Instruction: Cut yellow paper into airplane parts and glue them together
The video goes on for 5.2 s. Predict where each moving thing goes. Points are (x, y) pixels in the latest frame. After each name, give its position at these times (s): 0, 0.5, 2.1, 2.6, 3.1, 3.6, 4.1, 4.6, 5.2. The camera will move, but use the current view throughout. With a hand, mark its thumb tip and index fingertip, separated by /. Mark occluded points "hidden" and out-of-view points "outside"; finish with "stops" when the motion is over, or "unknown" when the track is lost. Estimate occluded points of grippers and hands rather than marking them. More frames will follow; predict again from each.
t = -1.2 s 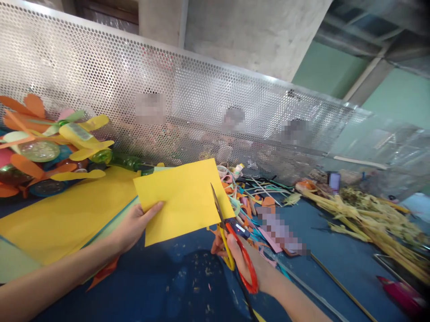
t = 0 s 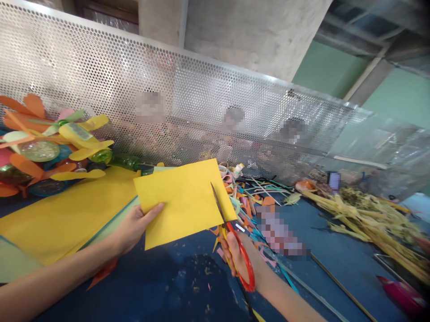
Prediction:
red and yellow scissors: (230, 237) (229, 236) hidden (234, 234) (236, 236) (238, 235) stops
yellow paper sheet: (183, 201) (184, 202) (187, 215) (186, 214) (188, 218) (189, 220) (190, 223) (192, 227) (192, 228)
left hand: (165, 205)/(169, 198) (164, 205)/(169, 199) (169, 215)/(176, 207) (170, 215)/(175, 206) (171, 216)/(177, 210) (172, 219)/(180, 214) (173, 220)/(181, 216) (175, 224)/(182, 222) (176, 225)/(183, 223)

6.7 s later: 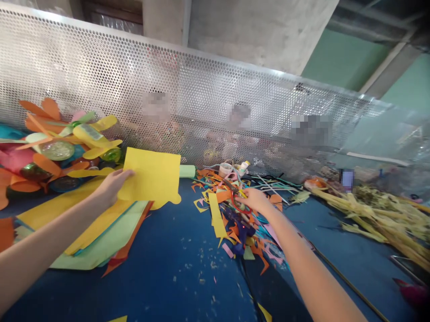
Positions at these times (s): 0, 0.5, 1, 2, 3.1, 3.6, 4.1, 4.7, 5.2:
yellow paper sheet: (151, 175) (123, 189) (132, 189) stops
yellow paper strip: (217, 215) (216, 214) (211, 214) (197, 227) (207, 228) (210, 221) (210, 224) stops
left hand: (137, 173)/(139, 170) (117, 176)/(115, 166) (195, 216)/(197, 219) (202, 215)/(205, 214) (207, 240)/(212, 238) (209, 230)/(208, 235) (209, 233)/(208, 238) (208, 241)/(208, 241) (209, 242)/(206, 247)
right hand: (237, 198)/(243, 201) (215, 214)/(218, 209) (212, 232)/(211, 227) (206, 237)/(200, 234) (215, 218)/(213, 218) (219, 213)/(220, 216) stops

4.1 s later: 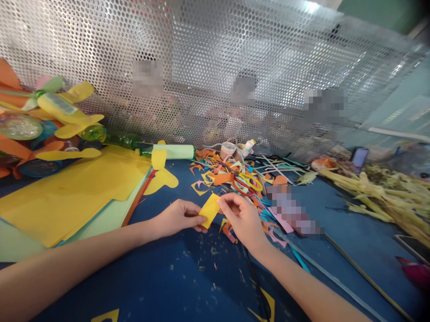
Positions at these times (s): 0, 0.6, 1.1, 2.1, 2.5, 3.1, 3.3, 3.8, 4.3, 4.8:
red and yellow scissors: (246, 181) (246, 181) (246, 181) (246, 181) (246, 181) (246, 181) (246, 181) (249, 180) (234, 221) (205, 234)
yellow paper strip: (210, 210) (208, 211) (208, 212) (210, 199) (205, 209) (203, 204) (203, 202) (202, 203) (195, 178) (194, 179)
left hand: (208, 221)/(207, 226) (208, 230)/(207, 229) (209, 230)/(205, 235) (207, 215)/(208, 226) (205, 209)/(205, 203) (205, 204)/(207, 208) (204, 202)/(208, 203) (204, 203)/(207, 201) (194, 181)/(197, 181) (194, 178)/(199, 179)
right hand: (219, 201)/(220, 204) (220, 202)/(219, 206) (220, 203)/(219, 206) (211, 210)/(210, 210) (208, 217)/(206, 217) (234, 188)/(230, 185) (244, 184)/(245, 180) (244, 184)/(250, 183) (244, 195)/(222, 209) (214, 227)/(212, 222)

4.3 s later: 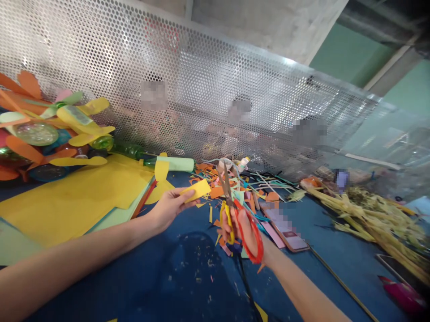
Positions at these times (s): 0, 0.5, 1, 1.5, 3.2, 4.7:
red and yellow scissors: (236, 219) (217, 230) (216, 232) (215, 231) (226, 216) (234, 195)
yellow paper strip: (197, 191) (197, 191) (199, 194) (198, 195) (190, 206) (189, 214)
left hand: (196, 193)/(199, 193) (197, 190)/(201, 191) (201, 194)/(202, 196) (201, 195)/(201, 196) (200, 203)/(197, 208) (195, 216)/(192, 219)
right hand: (240, 207)/(221, 221) (214, 235)/(211, 232) (210, 241)/(205, 234) (210, 240)/(205, 231) (218, 210)/(223, 217) (203, 219)/(201, 219)

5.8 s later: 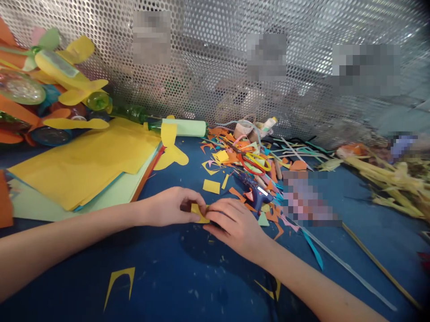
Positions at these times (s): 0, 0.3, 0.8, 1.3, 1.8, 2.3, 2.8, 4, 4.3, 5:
left hand: (202, 220)/(206, 216) (202, 224)/(199, 216) (198, 222)/(197, 223) (197, 218)/(198, 223) (196, 217)/(199, 223) (199, 220)/(199, 224) (198, 217)/(195, 222) (200, 218)/(201, 221) (199, 218)/(201, 222) (198, 218)/(197, 223)
right hand: (208, 226)/(204, 218) (211, 222)/(207, 223) (207, 224)/(208, 224) (208, 218)/(207, 219) (210, 220)/(205, 221) (209, 222)/(207, 222) (208, 218)/(207, 218) (211, 215)/(209, 217) (216, 214)/(210, 214) (210, 219)/(206, 219)

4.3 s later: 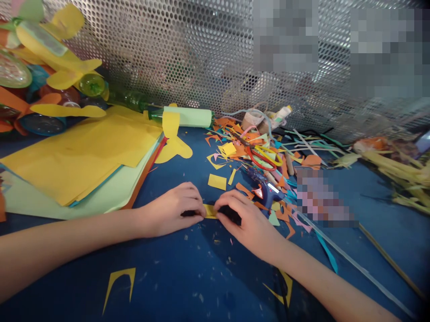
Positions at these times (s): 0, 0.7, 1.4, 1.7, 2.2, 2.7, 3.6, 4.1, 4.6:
left hand: (204, 217)/(205, 221) (203, 218)/(202, 222) (200, 213)/(200, 212) (202, 216)/(205, 216) (203, 215)/(205, 217) (206, 216)/(206, 217) (204, 216)/(207, 216) (205, 216)/(208, 218) (204, 214)/(208, 214)
right hand: (222, 214)/(216, 213) (216, 218)/(211, 218) (217, 215)/(215, 218) (216, 215)/(215, 217) (215, 219)/(211, 219) (215, 213)/(214, 216) (220, 215)/(214, 217) stops

